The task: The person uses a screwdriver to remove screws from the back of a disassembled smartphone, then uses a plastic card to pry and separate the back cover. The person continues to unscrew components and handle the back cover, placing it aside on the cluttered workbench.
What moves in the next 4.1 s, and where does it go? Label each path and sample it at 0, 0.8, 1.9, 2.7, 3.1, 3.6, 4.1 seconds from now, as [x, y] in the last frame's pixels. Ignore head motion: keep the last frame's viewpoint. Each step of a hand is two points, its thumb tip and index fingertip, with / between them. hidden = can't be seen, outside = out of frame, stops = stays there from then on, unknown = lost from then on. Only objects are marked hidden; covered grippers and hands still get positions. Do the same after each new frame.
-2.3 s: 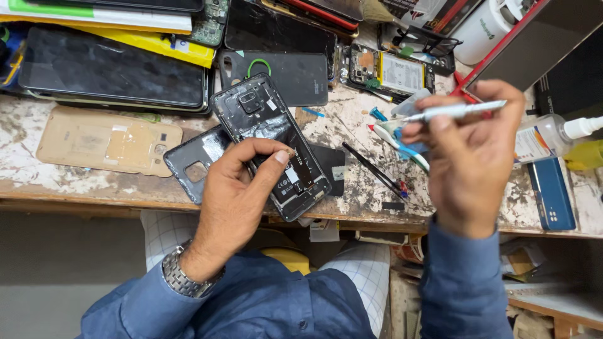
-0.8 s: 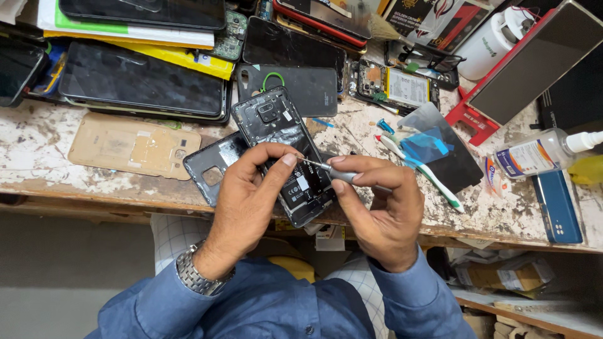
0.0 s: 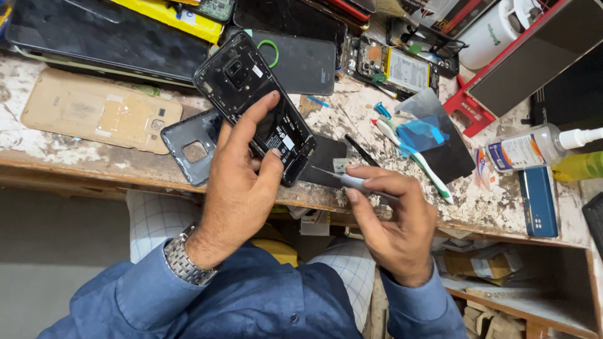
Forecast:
silver precision screwdriver: [358, 184] [345, 178] [346, 176] [344, 180] [338, 177] [398, 168] [414, 180]
left hand: [273, 151]/[273, 93] [271, 155]/[270, 96] [274, 155]/[275, 96] [275, 157]/[276, 99] [276, 160]/[275, 100] [274, 160]/[270, 98] [273, 158]/[259, 97]
right hand: [352, 192]/[371, 183] [339, 193]/[347, 164] [345, 187]/[349, 165] [343, 193]/[346, 170] [341, 193]/[339, 167] [390, 169]/[406, 152] [405, 178]/[418, 165]

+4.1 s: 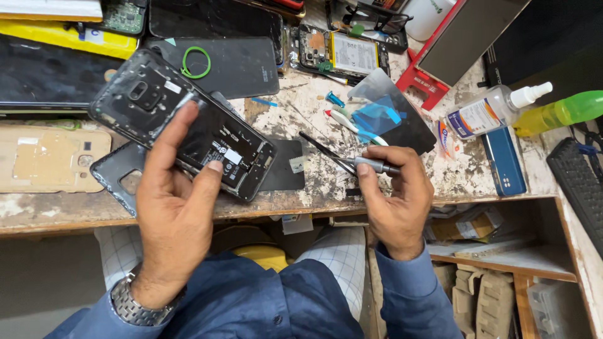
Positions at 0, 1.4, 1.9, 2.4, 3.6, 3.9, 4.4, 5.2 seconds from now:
black smartphone with exposed back: [185, 125] [199, 141] [202, 139] [203, 139] [191, 129] stops
silver precision screwdriver: [372, 166] [288, 156] [288, 164] [294, 164] [304, 177] [300, 178] [300, 177] [293, 178]
left hand: [216, 168]/[185, 106] [225, 159]/[230, 146] [227, 159]/[233, 149] [226, 159]/[236, 150] [219, 170]/[213, 118] stops
right hand: [364, 165]/[374, 150] [283, 162]/[300, 140] [280, 171]/[299, 147] [285, 173]/[307, 147] [297, 184]/[305, 169] [294, 186]/[302, 171] [295, 185]/[304, 172] [284, 186]/[293, 167]

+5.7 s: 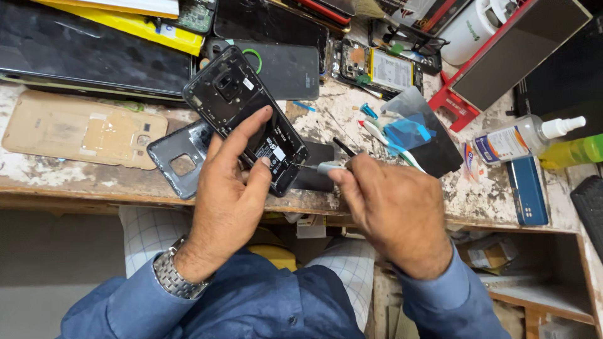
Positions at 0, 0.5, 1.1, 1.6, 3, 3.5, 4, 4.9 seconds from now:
silver precision screwdriver: [334, 169] [335, 174] [331, 170] [335, 178] [333, 167] [463, 118] [450, 123] [464, 105]
translucent blue plastic film: [407, 132] [407, 132] [407, 132] [407, 132] [407, 132] [407, 132] [416, 126] [391, 91]
left hand: [263, 161]/[267, 111] [264, 158]/[267, 107] [265, 160]/[266, 107] [261, 161]/[265, 110] [262, 159]/[263, 106] [262, 163]/[258, 108] [268, 156]/[263, 115] [273, 156]/[271, 126]
right hand: [336, 178]/[358, 175] [336, 192]/[341, 166] [337, 185]/[337, 164] [326, 191]/[330, 167] [329, 170]/[333, 148] [454, 119]/[473, 92] [420, 126]/[432, 103] [425, 95]/[432, 84]

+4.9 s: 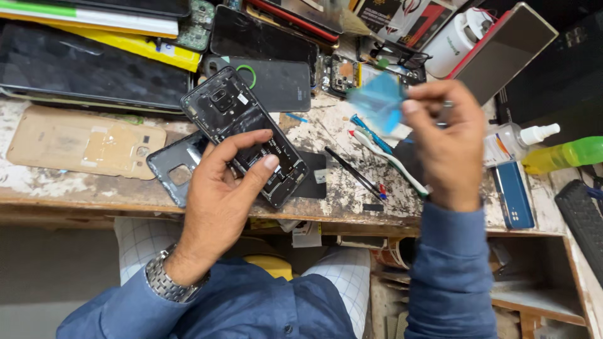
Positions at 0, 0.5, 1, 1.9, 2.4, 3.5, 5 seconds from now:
black smartphone with exposed back: [245, 137] [252, 136] [249, 141] [259, 143] [255, 139] [258, 146] [260, 146]
silver precision screwdriver: [443, 113] [306, 108] [282, 136] [288, 131] [282, 128] [288, 136] [292, 140]
translucent blue plastic film: [377, 102] [267, 58] [259, 52] [383, 127] [384, 141] [262, 232] [262, 232]
small white strip of tape: hidden hidden hidden [411, 112] [397, 119] [354, 117] [332, 119]
left hand: [272, 162]/[269, 135] [287, 176]/[279, 158] [272, 164]/[273, 157] [269, 159]/[271, 153] [263, 157]/[265, 150] [267, 161]/[269, 156] [270, 163]/[270, 160]
right hand: [408, 105]/[414, 95] [274, 86]/[287, 87] [264, 82]/[276, 74] [404, 120]/[409, 119] [399, 133]/[407, 118] [362, 115]/[363, 106] [340, 108]/[340, 94]

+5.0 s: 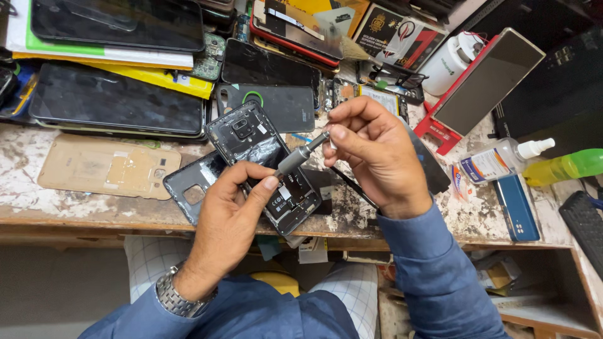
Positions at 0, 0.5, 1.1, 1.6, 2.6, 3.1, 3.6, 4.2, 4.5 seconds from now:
silver precision screwdriver: [294, 160] [292, 160] [293, 161] [292, 162] [282, 153] [282, 154] [284, 155] [289, 158] [290, 159]
small white strip of tape: [331, 139] [333, 131] [329, 134] [322, 135] [288, 127] [303, 117] [321, 104] [310, 124] [316, 127]
right hand: [338, 129]/[337, 117] [346, 124]/[348, 113] [338, 125]/[330, 118] [334, 131]/[326, 127] [327, 127]/[320, 121] [286, 133]/[297, 124] [334, 105]/[335, 96] [323, 124]/[315, 116] [324, 123]/[312, 117]

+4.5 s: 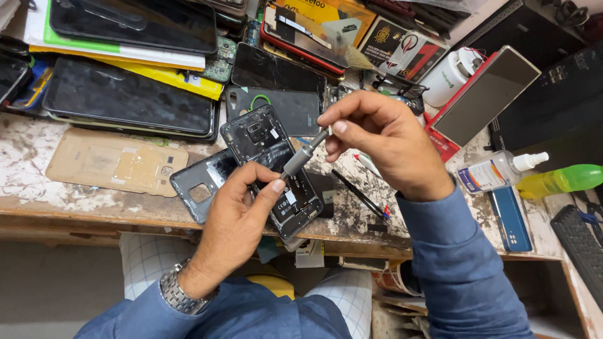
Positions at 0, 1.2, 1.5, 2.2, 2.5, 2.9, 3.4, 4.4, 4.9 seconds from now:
black smartphone with exposed back: [271, 170] [273, 173] [273, 174] [270, 170] [272, 171] [255, 164] [256, 164] [272, 183] [281, 210]
silver precision screwdriver: [299, 160] [296, 159] [297, 161] [296, 158] [298, 159] [423, 188] [383, 211] [386, 176] [338, 166]
small white strip of tape: [330, 130] [320, 126] [325, 120] [316, 122] [318, 124] [467, 193] [408, 203] [421, 165] [374, 148]
left hand: [280, 186]/[277, 187] [281, 187]/[279, 190] [280, 187]/[280, 189] [279, 186]/[278, 186] [282, 186]/[280, 185] [255, 178]/[253, 162] [268, 183]/[261, 161] [281, 189]/[274, 157] [279, 196]/[250, 137]
right hand: [337, 126]/[325, 120] [335, 129]/[330, 119] [339, 123]/[337, 117] [296, 165]/[327, 121] [295, 169]/[328, 122] [412, 185]/[472, 179] [372, 218]/[415, 208] [377, 182]/[427, 174] [333, 174]/[388, 157]

